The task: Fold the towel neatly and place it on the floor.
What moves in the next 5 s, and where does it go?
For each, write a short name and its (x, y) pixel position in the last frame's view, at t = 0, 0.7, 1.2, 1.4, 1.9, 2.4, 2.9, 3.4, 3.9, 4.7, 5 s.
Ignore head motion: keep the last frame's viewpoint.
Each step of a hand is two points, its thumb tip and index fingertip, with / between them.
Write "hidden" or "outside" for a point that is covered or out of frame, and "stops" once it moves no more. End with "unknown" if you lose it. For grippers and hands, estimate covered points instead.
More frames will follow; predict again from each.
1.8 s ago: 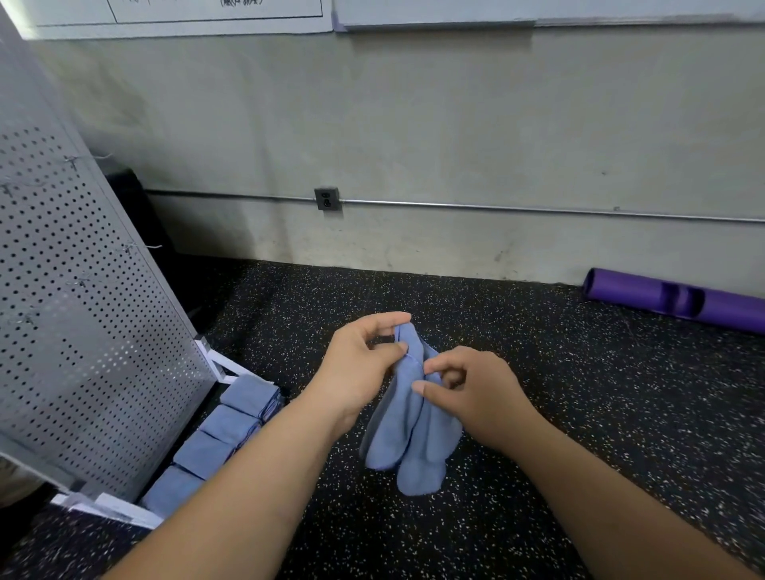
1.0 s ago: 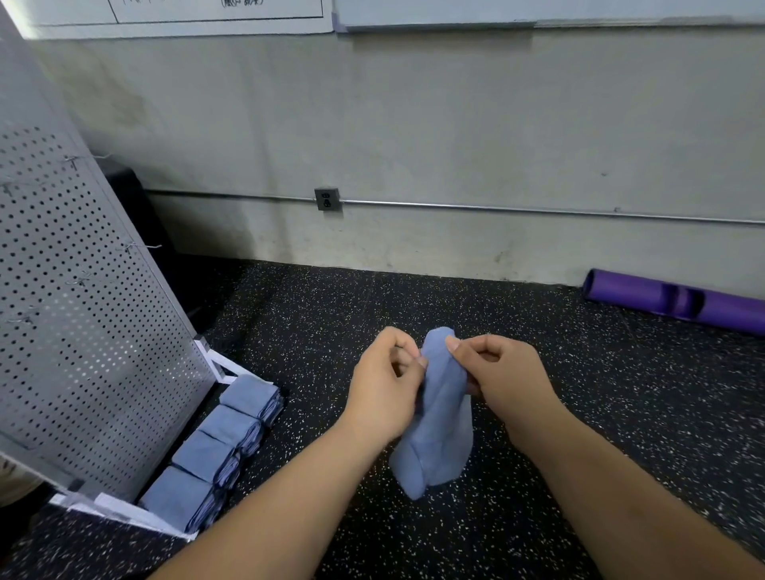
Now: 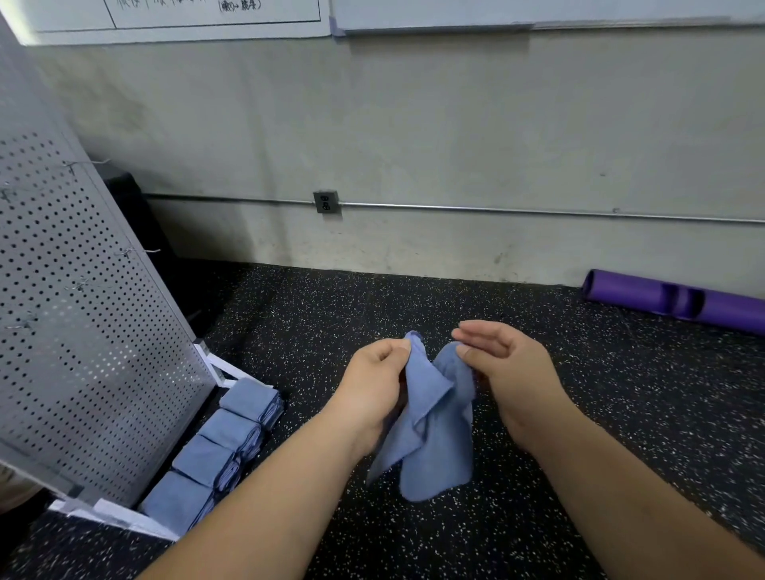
blue towel: (433, 419) (435, 424) (442, 428) (428, 421) (441, 424) (401, 390) (398, 373) (411, 366) (427, 369) (431, 367) (433, 379)
left hand: (406, 352)/(422, 360) (427, 355)/(434, 354) (418, 343)/(431, 351) (414, 342)/(427, 343) (437, 346)/(439, 347) (390, 320)/(388, 316) (323, 298)/(312, 294) (316, 299)/(316, 293) (329, 302)/(327, 303) (324, 300)/(330, 301) (334, 295)/(336, 297)
right hand: (461, 354)/(463, 328) (443, 364)/(441, 342) (448, 349)/(452, 348) (450, 341)/(453, 339) (449, 346)/(453, 347) (449, 379)/(458, 373) (495, 354)/(498, 346) (522, 330)/(519, 324) (539, 321)/(542, 318) (542, 322)/(545, 319) (547, 313)/(545, 312)

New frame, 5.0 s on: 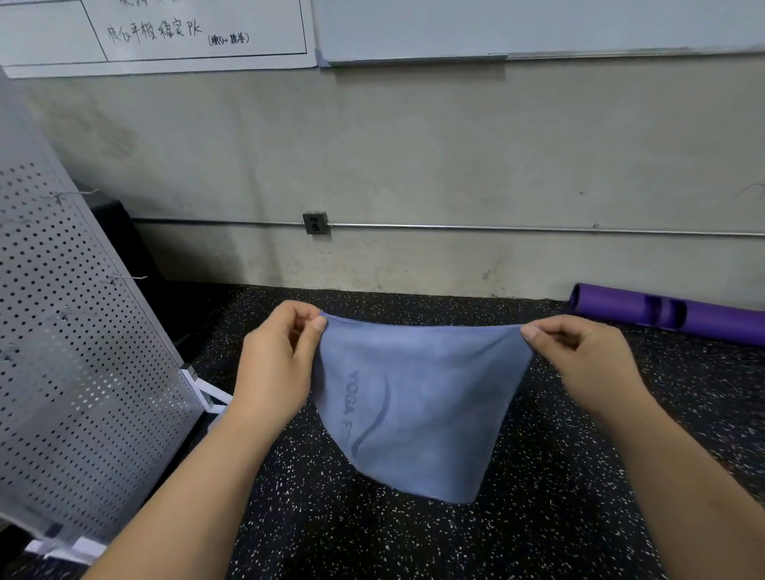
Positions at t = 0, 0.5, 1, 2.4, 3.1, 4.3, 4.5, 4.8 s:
blue towel: (418, 401) (435, 384) (412, 400) (427, 389) (436, 413) (428, 436) (424, 439) (423, 425)
left hand: (319, 320)/(321, 322) (315, 329)/(316, 336) (310, 319)/(310, 327) (336, 334)/(334, 349) (401, 350)/(404, 357) (418, 364)/(426, 370) (412, 371)/(427, 374) (391, 382)/(426, 367)
right hand: (528, 332)/(526, 330) (522, 335)/(522, 336) (514, 338)/(512, 339) (513, 328)/(516, 335) (460, 354)/(457, 348) (431, 370)/(427, 359) (431, 368)/(424, 360) (430, 372)/(431, 359)

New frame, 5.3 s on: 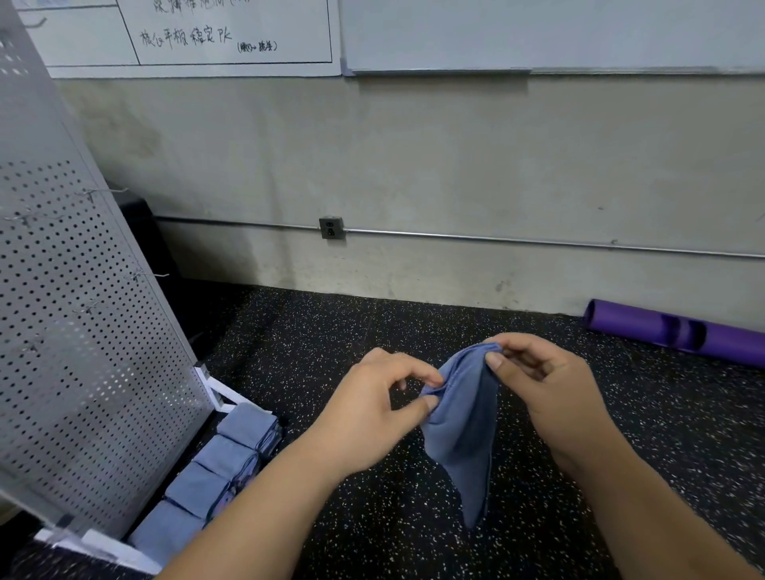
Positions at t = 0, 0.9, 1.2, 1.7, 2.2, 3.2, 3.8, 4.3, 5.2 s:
blue towel: (464, 421) (477, 413) (442, 414) (448, 425) (434, 424) (444, 429) (449, 422) (426, 421) (446, 413)
left hand: (433, 400)/(443, 381) (428, 379)/(425, 375) (411, 371)/(407, 367) (405, 368)/(401, 367) (404, 364)/(400, 365) (406, 378)/(402, 374) (391, 357)/(395, 337) (385, 359)/(396, 341) (404, 346)/(403, 353)
right hand: (490, 364)/(486, 344) (515, 354)/(513, 337) (508, 366)/(501, 358) (500, 371)/(488, 359) (491, 387)/(493, 378) (496, 383)/(495, 368) (493, 374)/(490, 360) (485, 387)/(482, 377) (503, 349)/(500, 339)

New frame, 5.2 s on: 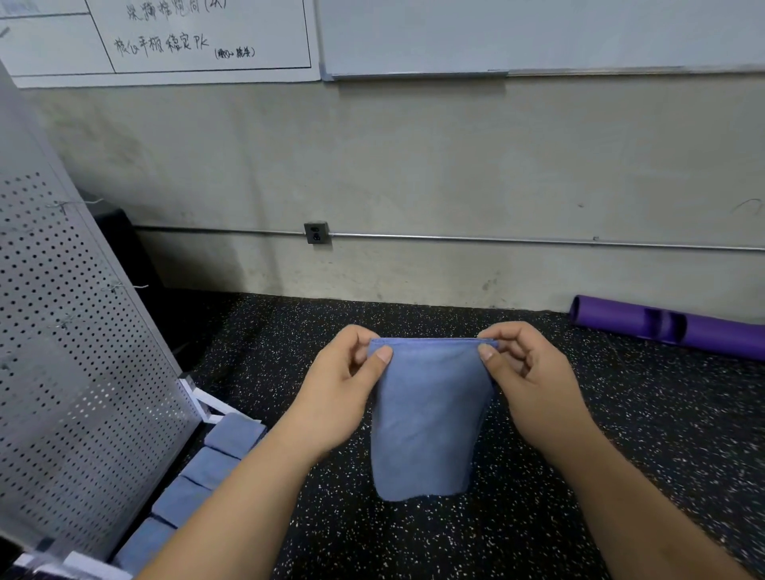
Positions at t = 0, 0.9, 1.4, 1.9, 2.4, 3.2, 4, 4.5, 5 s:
blue towel: (428, 416) (429, 422) (424, 456) (402, 408) (376, 375) (365, 372) (375, 348) (383, 348) (406, 360)
left hand: (385, 351)/(384, 357) (409, 375)/(400, 351) (409, 372)/(413, 370) (374, 343)/(382, 336) (304, 307)/(308, 305) (291, 305)/(294, 300) (270, 295)/(276, 298) (284, 299)/(286, 298) (302, 320)/(308, 313)
right hand: (483, 350)/(480, 340) (458, 375)/(457, 361) (434, 417)/(435, 405) (431, 419)/(443, 402) (449, 408)/(457, 402) (448, 421)/(447, 424) (497, 351)/(500, 338) (501, 348)/(510, 339) (524, 343)/(529, 327)

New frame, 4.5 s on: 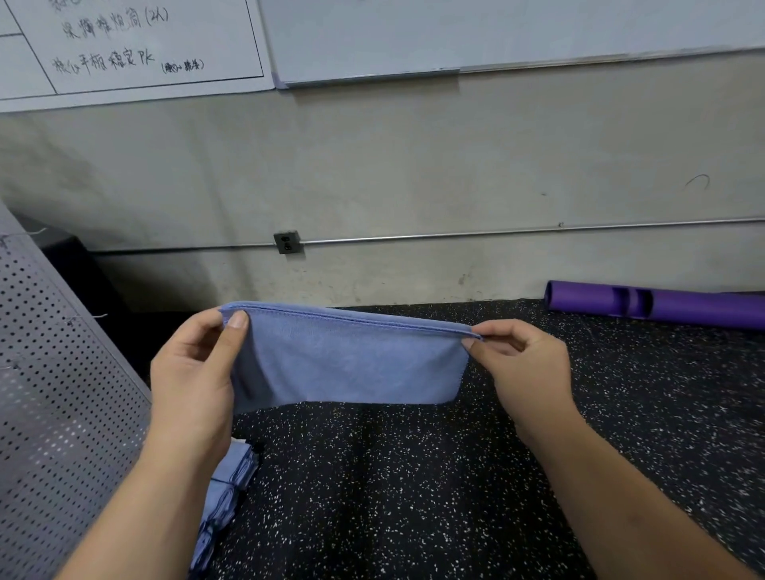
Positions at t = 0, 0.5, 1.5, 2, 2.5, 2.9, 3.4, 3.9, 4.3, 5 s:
blue towel: (347, 356) (372, 365) (385, 445) (380, 441) (389, 442) (389, 446) (389, 366) (399, 365) (401, 372) (390, 376)
left hand: (237, 318)/(243, 316) (264, 336)/(269, 328) (392, 383)/(403, 368) (382, 376)/(384, 382) (389, 381)/(396, 381) (393, 383)/(398, 382) (288, 347)/(300, 325) (293, 355)/(290, 340) (287, 364)/(293, 338) (277, 351)/(274, 354)
right hand: (466, 343)/(474, 334) (487, 336)/(490, 320) (421, 386)/(411, 373) (418, 379)/(414, 370) (418, 377)/(416, 370) (416, 380)/(404, 367) (500, 329)/(500, 319) (508, 337)/(511, 309) (509, 343)/(511, 321) (498, 338)/(497, 336)

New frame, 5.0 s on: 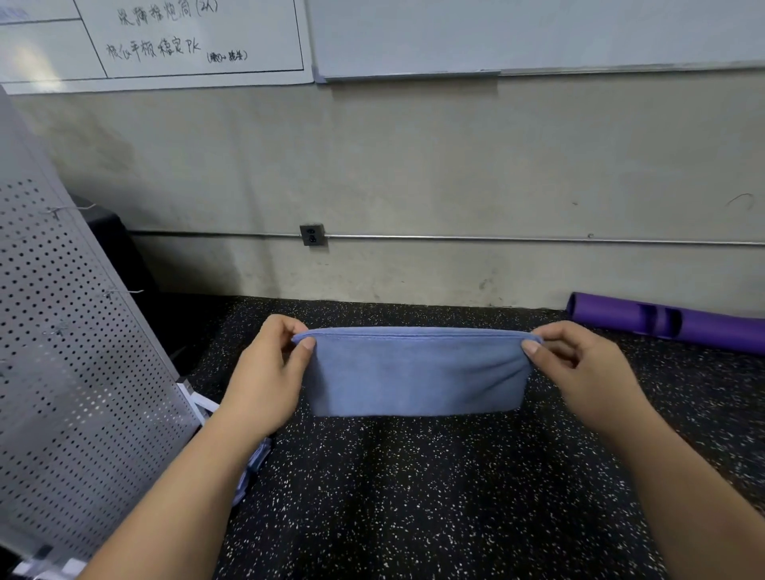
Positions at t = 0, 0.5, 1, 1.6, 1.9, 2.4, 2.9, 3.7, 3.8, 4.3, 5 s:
blue towel: (416, 372) (420, 391) (423, 375) (429, 389) (439, 392) (454, 397) (443, 387) (433, 371) (434, 367) (435, 364) (424, 376)
left hand: (308, 338)/(305, 340) (307, 337)/(311, 327) (327, 344)/(330, 334) (327, 382)/(343, 352) (343, 385)/(347, 366) (361, 421)/(365, 386) (345, 392)/(358, 354) (333, 361)/(337, 356) (332, 353)/(337, 349) (333, 345)/(338, 348) (313, 347)/(318, 362)
right hand: (528, 344)/(527, 341) (516, 343)/(505, 325) (517, 357)/(498, 339) (516, 381)/(504, 353) (521, 381)/(513, 343) (537, 372)/(531, 333) (531, 388)/(525, 346) (526, 368)/(520, 358) (529, 363)/(518, 358) (531, 351)/(522, 347) (516, 350)/(510, 361)

